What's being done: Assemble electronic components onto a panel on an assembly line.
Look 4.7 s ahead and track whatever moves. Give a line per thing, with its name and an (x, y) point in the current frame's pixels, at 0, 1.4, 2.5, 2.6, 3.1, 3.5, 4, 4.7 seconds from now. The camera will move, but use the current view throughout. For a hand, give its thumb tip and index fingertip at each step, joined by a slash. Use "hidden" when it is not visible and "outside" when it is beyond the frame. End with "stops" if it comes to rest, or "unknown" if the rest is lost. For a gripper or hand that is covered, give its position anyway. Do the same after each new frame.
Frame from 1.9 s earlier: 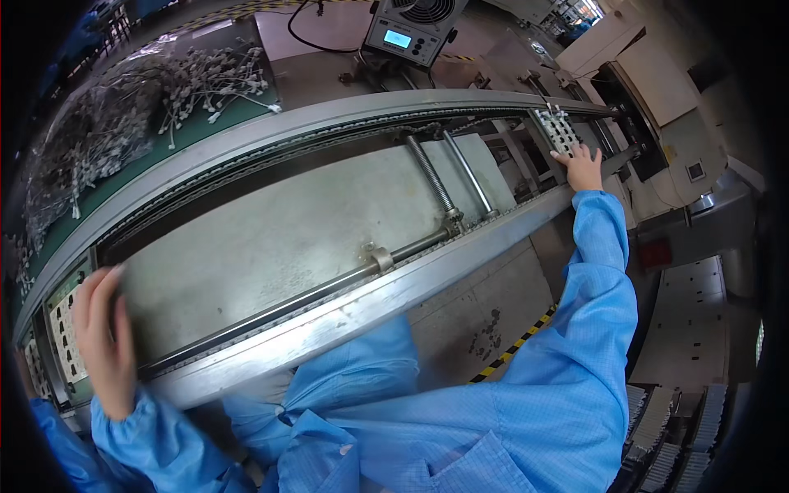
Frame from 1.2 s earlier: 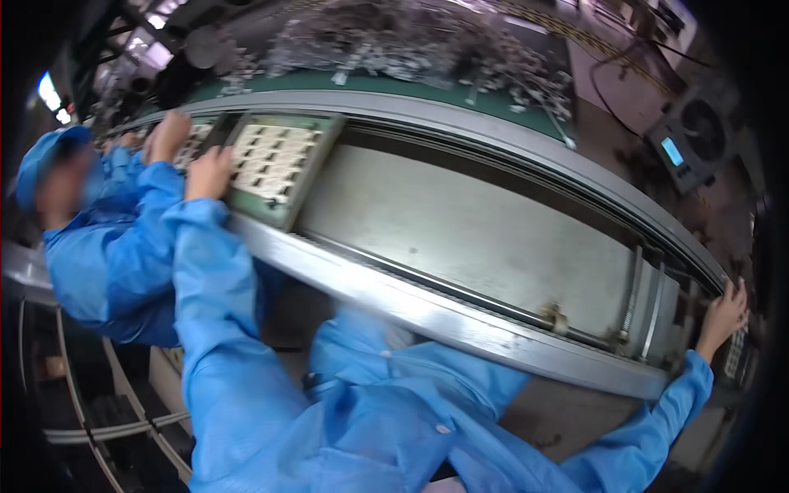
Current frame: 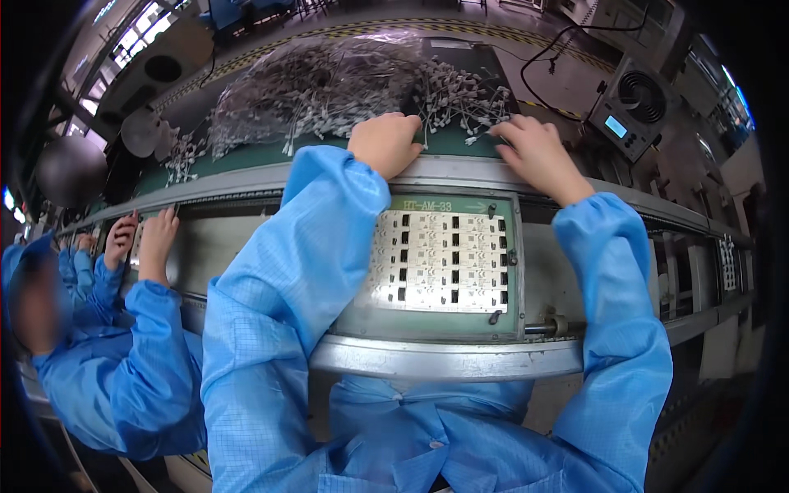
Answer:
short white connector wire: hidden (360, 158) (377, 184) (377, 184) (374, 186) (374, 192) (373, 190) (371, 187)
short white connector wire: hidden (400, 181) (425, 184) (424, 186) (406, 191) (416, 191) (433, 178) (437, 182)
left hand: (417, 147)/(412, 133) (359, 190)/(353, 183) (370, 216)/(372, 209) (370, 217)/(372, 210) (368, 218)/(366, 211) (369, 232)/(369, 223) (422, 133)/(425, 131) (379, 131)/(388, 111)
right hand: (503, 149)/(496, 133) (441, 200)/(440, 193) (447, 213)/(441, 203) (447, 214)/(440, 202) (448, 204)/(439, 194) (460, 202)/(443, 190) (453, 213)/(437, 199) (438, 217)/(435, 208)

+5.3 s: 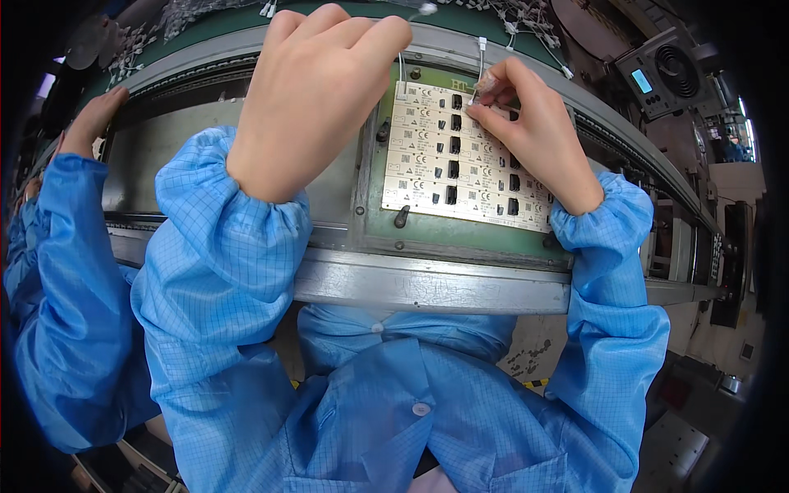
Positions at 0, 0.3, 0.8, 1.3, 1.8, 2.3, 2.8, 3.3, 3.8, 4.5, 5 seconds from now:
short white connector wire: (417, 14) (434, 45) (418, 36) (414, 38) (410, 57) (413, 57) (418, 62) stops
short white connector wire: hidden hidden hidden hidden (500, 14) (535, 36) (578, 72) (539, 83) (538, 86) (528, 77) (528, 77)
left hand: (382, 54)/(394, 41) (407, 91)/(424, 75) (401, 80)/(416, 66) (400, 92)/(406, 82) (389, 104)/(391, 98) (387, 116)/(388, 109) (445, 16)/outside outside outside (398, 132)/(404, 123) (385, 130)/(387, 121)
right hand: (474, 105)/(480, 88) (479, 97)/(486, 85) (481, 99)/(486, 94) (493, 123)/(479, 109) (514, 48)/(507, 39) (523, 10)/(525, 10) (572, 96)/(575, 88) (538, 128)/(539, 120) (539, 130)/(544, 126) (520, 27)/(512, 14) (479, 16)/(481, 10)

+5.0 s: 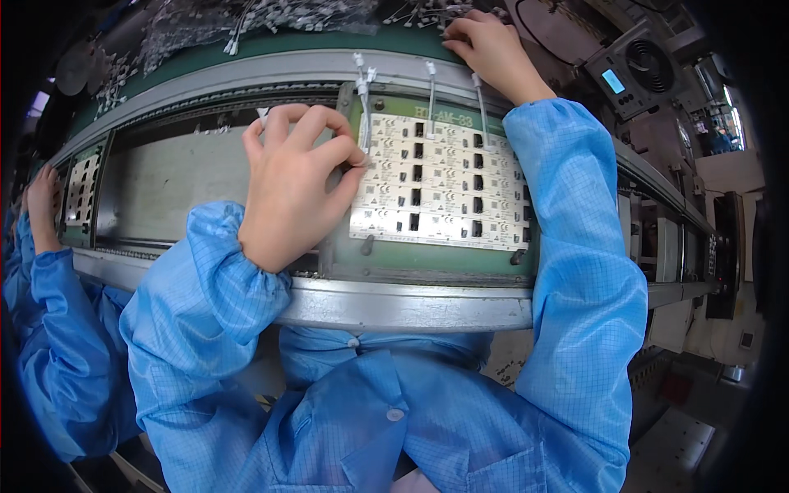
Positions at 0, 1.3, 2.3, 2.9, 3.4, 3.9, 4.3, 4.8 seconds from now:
short white connector wire: (367, 118) (362, 96) (365, 130) stops
short white connector wire: hidden (498, 46) (485, 72) (441, 115) (436, 116) (433, 122) stops
short white connector wire: hidden hidden hidden (376, 88) (352, 95) (361, 124) (355, 137) (354, 142)
left hand: (350, 171)/(351, 163) (368, 164)/(362, 159) outside (345, 74)/(347, 64) (334, 92)/(344, 81) (366, 191)/(367, 188) (347, 192)/(348, 191) (341, 198)/(345, 191)
right hand: (443, 40)/(446, 33) (536, 37)/(534, 36) (498, 108)/(500, 96) (450, 156)/(458, 147) (451, 162)/(457, 154) (482, 40)/(477, 29) (433, 23)/(429, 14) (450, 38)/(427, 24)

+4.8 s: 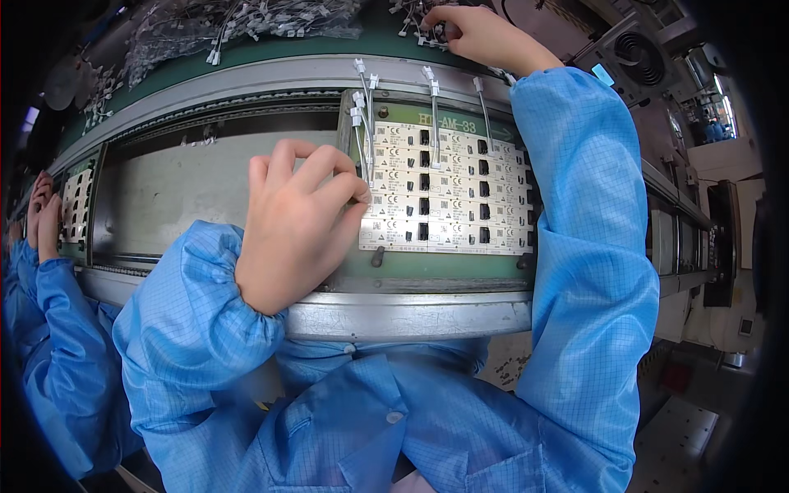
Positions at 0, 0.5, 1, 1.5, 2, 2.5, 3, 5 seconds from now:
short white connector wire: (361, 148) (364, 145) (366, 155) (360, 146) (366, 155) (367, 144) (369, 133) (359, 143)
short white connector wire: hidden hidden hidden (515, 69) (495, 93) (474, 118) (453, 143) hidden
left hand: (350, 206)/(354, 198) (356, 205)/(358, 197) (359, 214)/(364, 205) (355, 223)/(360, 208) (353, 214)/(358, 206) (338, 216)/(357, 203) (358, 208)/(359, 198) (333, 198)/(352, 189)
right hand: (451, 39)/(427, 25) (427, 41)/(423, 32) outside (539, 51)/(547, 54) (487, 116)/(489, 109) (444, 190)/(441, 175) (457, 178)/(457, 173) (442, 173)/(447, 171)

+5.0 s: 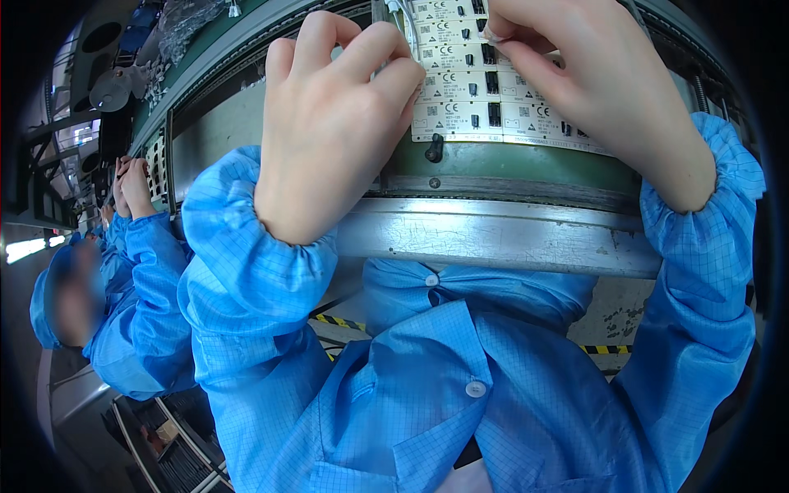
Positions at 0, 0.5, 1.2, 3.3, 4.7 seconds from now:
short white connector wire: (411, 31) (413, 51) (475, 62) stops
short white connector wire: hidden (544, 29) (565, 34) (566, 51) (568, 29)
left hand: (394, 95)/(410, 80) (416, 143)/(424, 121) outside (404, 15)/(406, 6) (449, 105)/(454, 97)
right hand: (520, 47)/(527, 45) (540, 47)/(548, 42) (583, 93)/(584, 84) (584, 73)/(578, 64) (585, 80)/(590, 65)

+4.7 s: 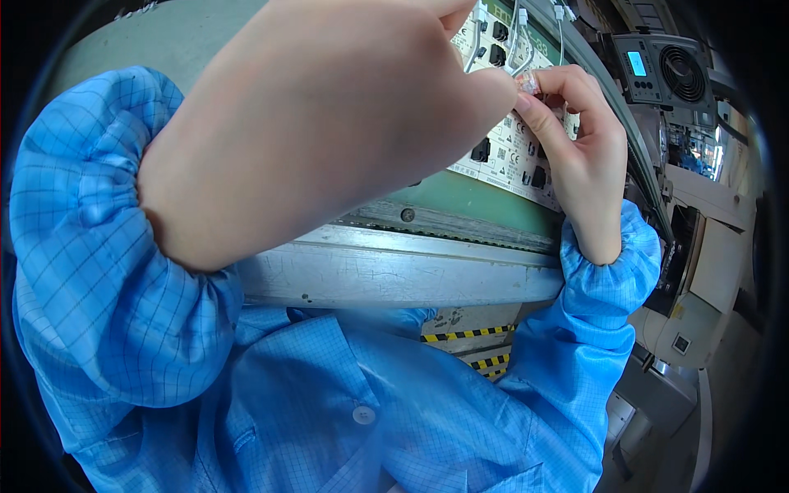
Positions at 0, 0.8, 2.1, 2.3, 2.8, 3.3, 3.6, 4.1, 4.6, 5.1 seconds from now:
short white connector wire: (529, 53) (522, 67) (539, 69) stops
short white connector wire: hidden (479, 51) (500, 67) (475, 66) (471, 56) (446, 78) stops
short white connector wire: hidden hidden hidden hidden (624, 89) (538, 90) (555, 67) (563, 75) (560, 76) (552, 75)
left hand: (362, 73)/(379, 65) (415, 118)/(437, 106) (371, 135)/(394, 123) (355, 139)/(383, 125) (347, 160)/(377, 144) outside outside outside (571, 81)/(588, 59) (487, 160)/(495, 152)
right hand: (513, 101)/(522, 90) (510, 129)/(507, 115) outside outside (633, 130)/(637, 113) (547, 141)/(554, 133) (551, 117)/(560, 111) (543, 115)/(554, 113) (546, 121)/(555, 118) (538, 121)/(549, 119)

